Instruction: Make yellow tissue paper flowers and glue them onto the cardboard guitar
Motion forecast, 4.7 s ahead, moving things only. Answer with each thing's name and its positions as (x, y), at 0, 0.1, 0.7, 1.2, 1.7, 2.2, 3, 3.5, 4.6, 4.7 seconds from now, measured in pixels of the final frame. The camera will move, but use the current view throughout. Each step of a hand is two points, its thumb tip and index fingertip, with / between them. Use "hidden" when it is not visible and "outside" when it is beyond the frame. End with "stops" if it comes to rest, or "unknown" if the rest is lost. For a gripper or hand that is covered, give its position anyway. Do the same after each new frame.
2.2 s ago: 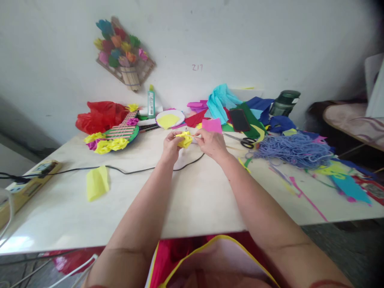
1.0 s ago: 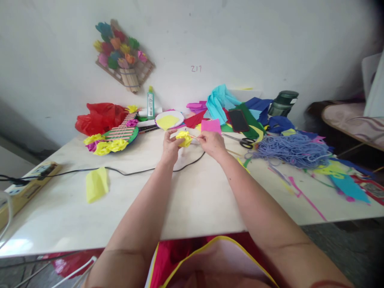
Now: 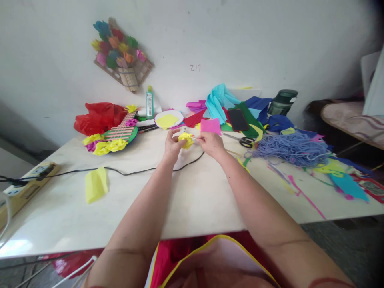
left hand: (187, 141)/(180, 131) (188, 141)/(180, 131) (190, 142)/(183, 132) (189, 142)/(183, 133) (190, 142)/(184, 133) (190, 142)/(184, 134) (190, 144)/(187, 135) (188, 145)/(186, 135) (189, 145)/(188, 137) (189, 145)/(188, 137)
right hand: (197, 139)/(197, 141) (197, 139)/(197, 140) (198, 139)/(196, 138) (196, 140)/(193, 136) (196, 139)/(194, 140) (195, 140)/(194, 139) (196, 141)/(200, 148) (197, 139)/(194, 139) (196, 141)/(196, 145) (196, 141)/(196, 145)

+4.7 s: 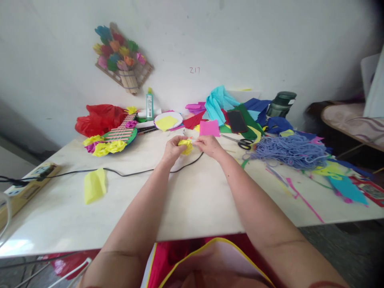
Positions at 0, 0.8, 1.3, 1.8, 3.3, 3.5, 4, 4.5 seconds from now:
thin wooden stick: (200, 142) (200, 143) (200, 141) (206, 141) (208, 140) (208, 140) (200, 144) (200, 142)

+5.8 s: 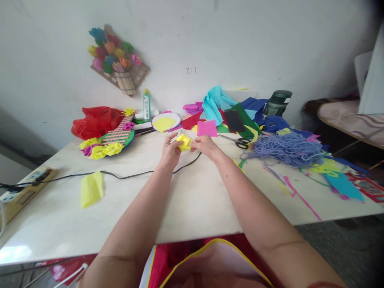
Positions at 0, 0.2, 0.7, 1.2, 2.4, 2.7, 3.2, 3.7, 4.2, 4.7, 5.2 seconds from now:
left hand: (182, 142)/(177, 134) (183, 142)/(178, 135) (183, 144)/(182, 137) (184, 145)/(182, 138) (181, 143)/(177, 137) (181, 144)/(177, 137) (181, 144)/(179, 137) (182, 145)/(180, 136) (183, 145)/(182, 137) stops
right hand: (191, 145)/(192, 150) (192, 145)/(192, 149) (195, 144)/(195, 149) (192, 140)/(194, 145) (195, 141)/(195, 142) (194, 141)/(195, 141) (194, 141)/(195, 141) (195, 142)/(196, 145) (194, 141)/(195, 143) (194, 142)/(194, 143) (191, 142)/(192, 143)

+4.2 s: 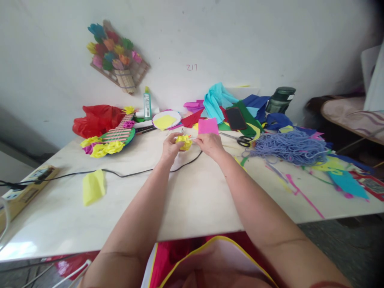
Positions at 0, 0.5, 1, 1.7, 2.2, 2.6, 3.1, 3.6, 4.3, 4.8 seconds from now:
right hand: (195, 139)/(196, 141) (195, 141)/(195, 141) (192, 140)/(193, 141) (192, 141)/(193, 142) (192, 141)/(194, 145) (191, 141)/(195, 146) (191, 140)/(192, 141) (194, 139)/(186, 136) stops

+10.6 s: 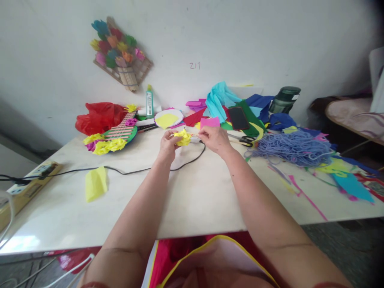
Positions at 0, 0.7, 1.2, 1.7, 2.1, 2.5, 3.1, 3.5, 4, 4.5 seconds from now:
thin wooden stick: (204, 136) (199, 137) (197, 138) (197, 137) (198, 138) (197, 138) stops
right hand: (198, 135)/(198, 136) (195, 137)/(197, 143) (196, 139)/(196, 144) (198, 138)/(198, 145) (195, 139)/(192, 140) (193, 138)/(190, 134) (197, 137)/(195, 138) (198, 137)/(198, 138) stops

